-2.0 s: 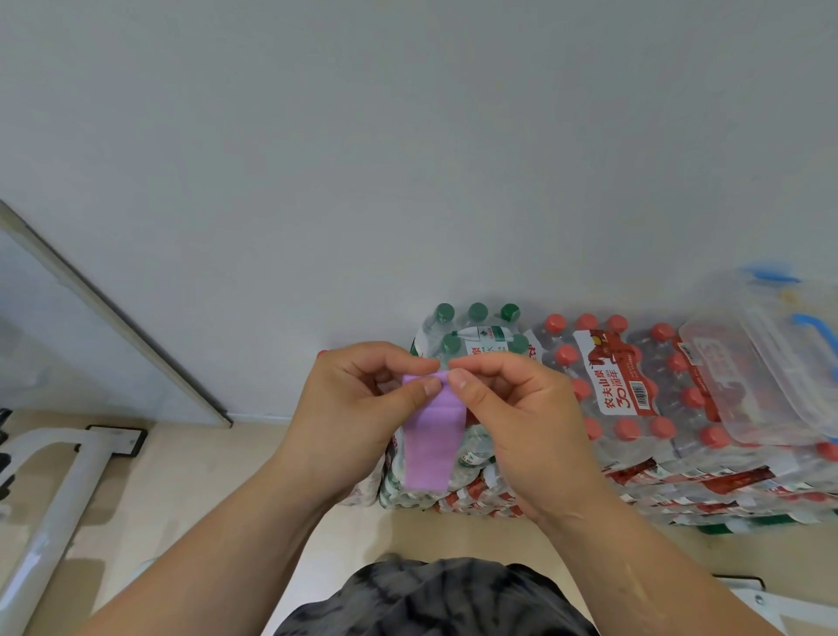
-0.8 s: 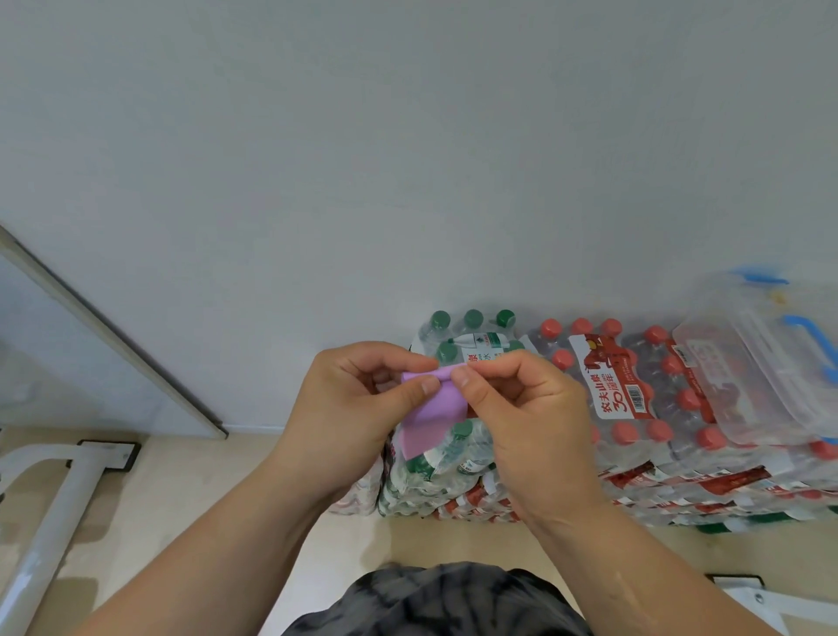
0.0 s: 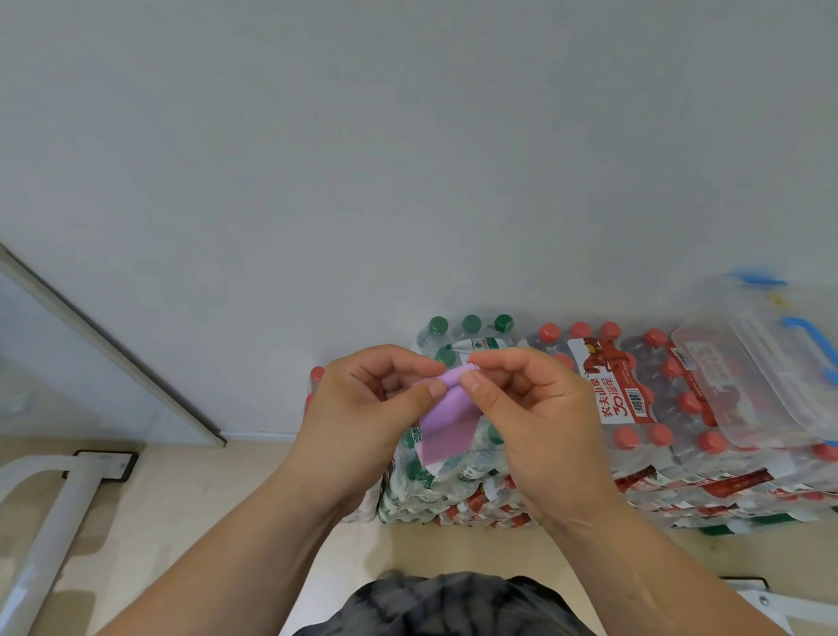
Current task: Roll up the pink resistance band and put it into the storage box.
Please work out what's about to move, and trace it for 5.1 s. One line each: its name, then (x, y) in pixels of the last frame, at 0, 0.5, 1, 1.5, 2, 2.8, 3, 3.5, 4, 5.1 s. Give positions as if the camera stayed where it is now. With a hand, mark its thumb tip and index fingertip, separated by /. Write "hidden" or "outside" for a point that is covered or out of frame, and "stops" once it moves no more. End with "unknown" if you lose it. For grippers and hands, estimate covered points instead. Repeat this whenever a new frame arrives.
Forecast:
pink resistance band: (449, 414) (454, 410) (505, 410) (598, 408) (777, 420) (806, 423) (812, 426) (820, 407) outside outside
left hand: (438, 384)/(443, 377) (445, 378)/(454, 365) (500, 374)/(506, 362) (587, 367)/(609, 361) (781, 388)/(777, 383) (792, 396)/(803, 384) (812, 386)/(816, 384) (792, 375)/(784, 360) (817, 376)/(821, 353) (803, 374)/(836, 354)
right hand: (472, 375)/(471, 355) (484, 372)/(478, 345) (528, 347)/(514, 350) (626, 352)/(630, 353) (793, 374)/(779, 370) (782, 396)/(803, 363) (768, 390)/(799, 354) (820, 359)/(834, 344) outside outside

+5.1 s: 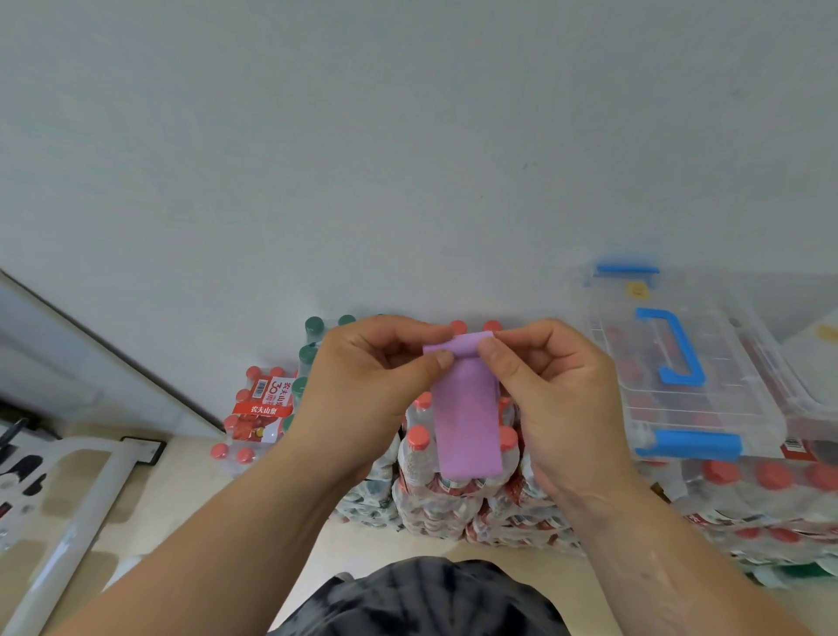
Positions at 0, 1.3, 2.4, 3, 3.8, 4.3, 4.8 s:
pink resistance band: (466, 403) (476, 409) (465, 391) (458, 379) (462, 371) (453, 366) (449, 351)
left hand: (448, 356)/(455, 333) (455, 385)/(454, 356) (443, 374)/(439, 340) (422, 355)/(429, 344) (427, 349)/(428, 331) (429, 341)/(434, 328) (429, 342)/(433, 325)
right hand: (490, 343)/(491, 341) (472, 344)/(474, 353) (477, 349)/(477, 343) (474, 340)/(475, 328) (473, 335)/(475, 317) (465, 340)/(473, 325) (467, 339)/(468, 325)

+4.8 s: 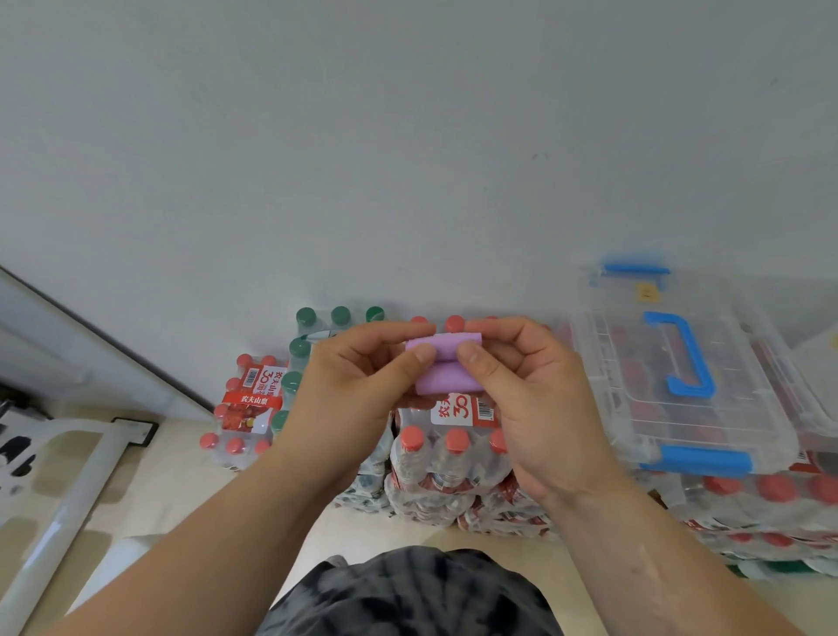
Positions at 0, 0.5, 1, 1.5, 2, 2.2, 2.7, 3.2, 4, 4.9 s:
pink resistance band: (446, 362) (404, 353) (385, 354) (489, 359) (619, 367) (625, 373) (590, 368) (450, 354) (391, 316) (435, 347)
clear storage box with blue latches: (676, 380) (676, 380) (676, 380) (676, 380) (639, 374) (631, 376) (615, 367) (545, 364) (471, 357) (462, 365)
clear lid with blue handle: (680, 361) (680, 361) (680, 361) (680, 361) (657, 358) (651, 359) (630, 352) (555, 349) (473, 340) (463, 350)
left hand: (425, 353)/(430, 332) (387, 350)/(395, 334) (380, 370)/(402, 350) (491, 371)/(500, 374) (616, 382)/(630, 381) (633, 381)/(640, 380) (610, 371)/(593, 385) (461, 352)/(464, 354) (402, 311)/(402, 328) (440, 344)/(438, 348)
right hand: (466, 349)/(468, 333) (417, 358)/(422, 343) (390, 355)/(389, 334) (496, 364)/(507, 331) (683, 478)/(699, 442) (690, 479)/(700, 447) (632, 457)/(642, 442) (515, 466)/(532, 407) (520, 339)/(531, 323) (586, 333)/(583, 329)

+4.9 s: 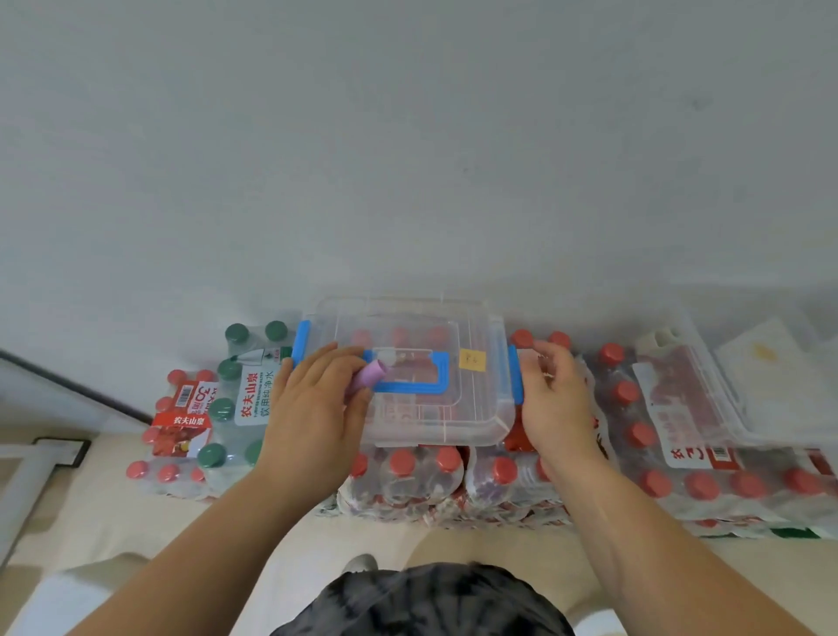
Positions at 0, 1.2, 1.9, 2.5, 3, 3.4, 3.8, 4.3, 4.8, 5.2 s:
pink resistance band: (368, 376) (270, 386) (284, 367) (285, 361) (274, 355) (347, 363) (473, 422) (430, 405) (394, 381) (344, 362)
clear storage box with blue latches: (406, 380) (378, 380) (385, 377) (408, 382) (415, 383) (416, 388) (401, 385) (387, 387) (386, 378) (386, 378)
clear lid with blue handle: (406, 367) (393, 366) (398, 364) (415, 373) (429, 371) (501, 372) (616, 443) (556, 430) (559, 406) (559, 406)
left hand: (373, 375)/(373, 376) (294, 392)/(304, 383) (311, 371)/(318, 375) (306, 364)/(314, 348) (293, 346)/(298, 368) (365, 360)/(367, 365) (462, 423)/(440, 432) (428, 397)/(419, 402) (399, 364)/(399, 384) (361, 360)/(375, 357)
right hand: (525, 351)/(524, 345) (372, 397)/(386, 389) (397, 377)/(420, 375) (420, 347)/(431, 351) (444, 348)/(458, 356) (522, 334)/(538, 345) (625, 392)/(643, 402) (560, 409)/(555, 395) (469, 365)/(470, 350) (348, 363)/(360, 362)

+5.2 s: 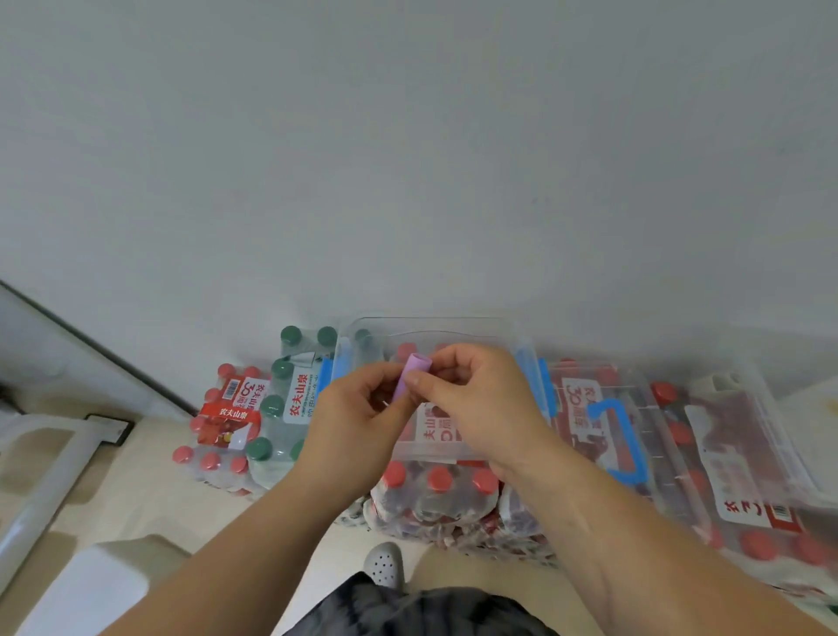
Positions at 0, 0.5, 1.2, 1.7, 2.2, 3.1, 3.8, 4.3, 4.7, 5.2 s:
pink resistance band: (412, 372) (382, 370) (367, 360) (364, 350) (380, 358) (412, 375) stops
clear storage box with blue latches: (436, 388) (435, 390) (437, 395) (432, 384) (431, 382) (459, 396) (456, 409) (419, 386) (436, 390) (450, 391)
clear lid with blue handle: (609, 443) (609, 443) (609, 443) (609, 443) (609, 443) (676, 467) (517, 370) (427, 377) (438, 383) (453, 381)
left hand: (422, 371)/(434, 370) (350, 370)/(340, 342) (348, 367)/(339, 342) (354, 355)/(339, 336) (448, 349)/(443, 334) (625, 415)/(602, 383) (420, 330)/(408, 331) (334, 358)/(319, 354) (352, 378)/(337, 367) (373, 371)/(361, 357)
right hand: (407, 373)/(417, 374) (380, 367)/(392, 379) (365, 365)/(372, 363) (379, 362)/(371, 357) (506, 325)/(503, 334) (701, 422)/(720, 450) (561, 347)/(573, 353) (434, 346)/(438, 352) (447, 368)/(461, 375) (526, 356)/(556, 337)

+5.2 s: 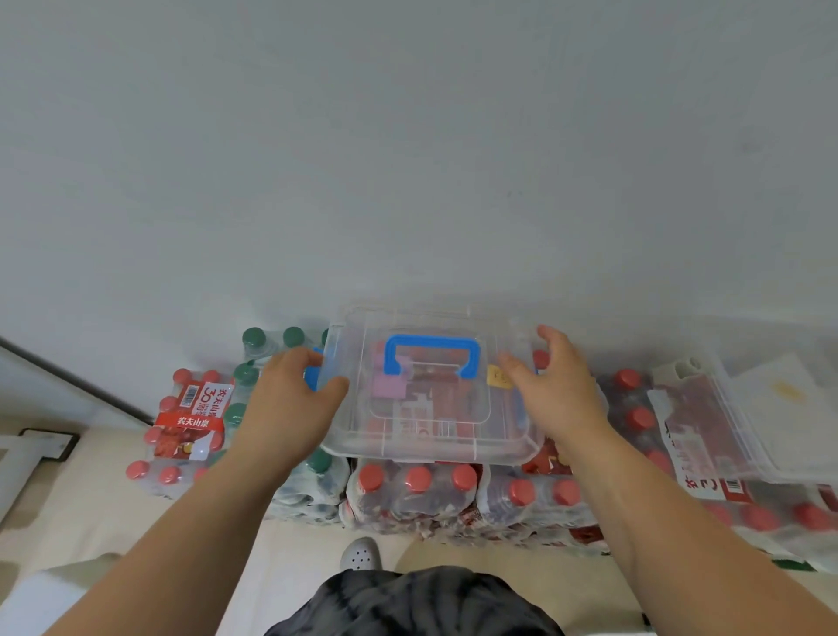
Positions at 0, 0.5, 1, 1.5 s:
clear storage box with blue latches: (427, 391) (435, 389) (530, 357) (588, 385)
clear lid with blue handle: (429, 380) (439, 379) (544, 348) (606, 374)
left hand: (347, 375)/(333, 360) (359, 374)/(339, 353) (453, 338)/(460, 339) (534, 369)/(508, 369)
right hand: (502, 352)/(529, 330) (522, 364)/(528, 356) (637, 352)/(629, 368) (669, 369)/(692, 335)

